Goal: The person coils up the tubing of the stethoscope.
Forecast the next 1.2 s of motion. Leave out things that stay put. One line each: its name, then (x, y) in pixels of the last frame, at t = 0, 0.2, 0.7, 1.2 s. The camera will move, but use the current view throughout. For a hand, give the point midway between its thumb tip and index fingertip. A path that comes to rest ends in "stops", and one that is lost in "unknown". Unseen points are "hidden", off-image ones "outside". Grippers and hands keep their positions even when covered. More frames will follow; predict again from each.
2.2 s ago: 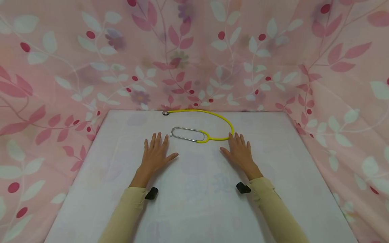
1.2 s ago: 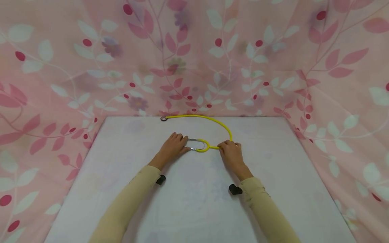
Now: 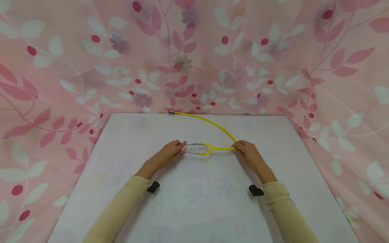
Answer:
left hand: (184, 149) (184, 151) (196, 155) (194, 152)
right hand: (233, 149) (231, 141) (203, 142) (196, 146)

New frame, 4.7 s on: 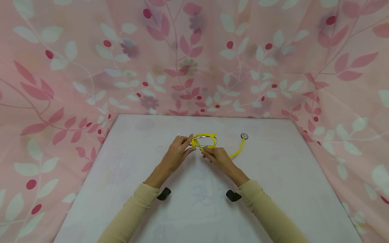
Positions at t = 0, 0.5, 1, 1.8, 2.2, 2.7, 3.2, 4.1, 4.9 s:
yellow stethoscope: (206, 140) (201, 141) (201, 142) (207, 153) (209, 156) (208, 156) (206, 147) (199, 142) (202, 145)
left hand: (193, 144) (188, 143) (190, 146) (197, 157) (199, 160) (198, 160) (197, 152) (190, 144) (198, 148)
right hand: (201, 153) (197, 158) (198, 157) (200, 148) (203, 150) (203, 148) (201, 150) (199, 163) (203, 153)

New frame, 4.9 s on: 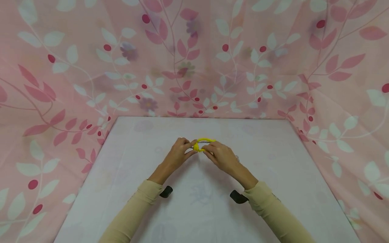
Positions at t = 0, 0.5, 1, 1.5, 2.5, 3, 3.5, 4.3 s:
yellow stethoscope: (199, 144) (205, 151) (207, 154) (208, 152) (202, 145) (200, 146) (198, 147) (199, 150)
left hand: (196, 148) (200, 152) (201, 158) (201, 155) (196, 145) (195, 147) (194, 149) (197, 152)
right hand: (201, 152) (204, 144) (207, 145) (208, 146) (200, 162) (202, 162) (202, 158) (201, 159)

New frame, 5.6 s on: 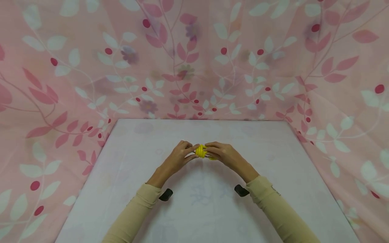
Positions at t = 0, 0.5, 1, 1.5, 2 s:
left hand: (197, 152) (196, 151) (195, 151) (196, 151) (191, 148)
right hand: (205, 154) (208, 156) (209, 151) (209, 152) (213, 150)

